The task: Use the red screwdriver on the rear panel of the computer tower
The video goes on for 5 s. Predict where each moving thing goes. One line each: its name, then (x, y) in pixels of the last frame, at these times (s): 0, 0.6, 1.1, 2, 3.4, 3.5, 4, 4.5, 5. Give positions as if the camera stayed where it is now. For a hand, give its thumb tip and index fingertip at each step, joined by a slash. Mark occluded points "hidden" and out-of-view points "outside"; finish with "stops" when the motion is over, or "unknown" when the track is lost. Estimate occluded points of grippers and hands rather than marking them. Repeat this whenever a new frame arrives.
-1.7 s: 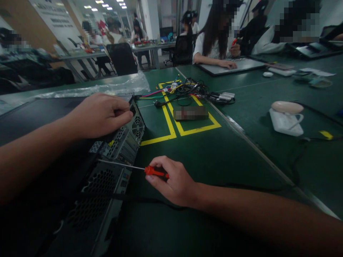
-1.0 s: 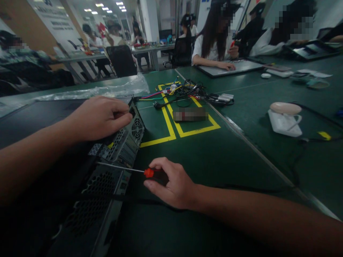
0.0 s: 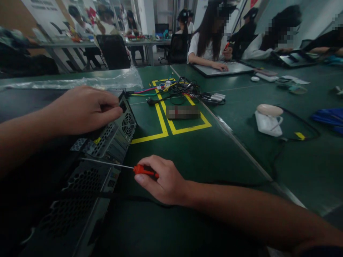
left hand: (122, 110)/(104, 116) (121, 111)/(105, 115) (120, 111)/(104, 116) (121, 111)/(105, 116) (121, 109)/(108, 112) (122, 110)/(107, 113) (119, 114)/(108, 114) (116, 117)/(106, 117) (114, 116)/(103, 115)

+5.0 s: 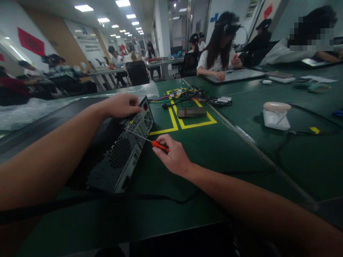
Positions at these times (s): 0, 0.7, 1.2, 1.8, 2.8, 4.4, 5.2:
left hand: (141, 110)/(135, 109) (141, 109)/(135, 110) (141, 109)/(134, 110) (141, 109)/(135, 109) (141, 110)/(134, 109) (154, 109)/(149, 98) (154, 112)/(150, 102)

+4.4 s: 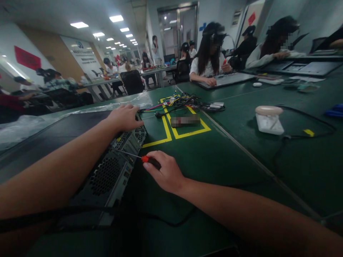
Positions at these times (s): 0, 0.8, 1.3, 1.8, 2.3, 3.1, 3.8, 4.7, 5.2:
left hand: (144, 121)/(139, 110) (145, 125)/(141, 113) (144, 124)/(140, 115) (144, 129)/(141, 119) stops

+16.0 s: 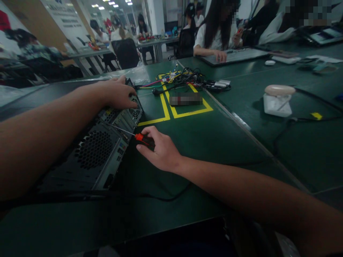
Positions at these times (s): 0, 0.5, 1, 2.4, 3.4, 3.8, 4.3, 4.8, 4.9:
left hand: (139, 106)/(137, 95) (139, 106)/(137, 95) (139, 107)/(137, 95) (139, 106)/(138, 94) (139, 105)/(137, 91) (140, 106)/(139, 90) (140, 106)/(139, 90) (143, 95)/(139, 68) (142, 92)/(137, 70)

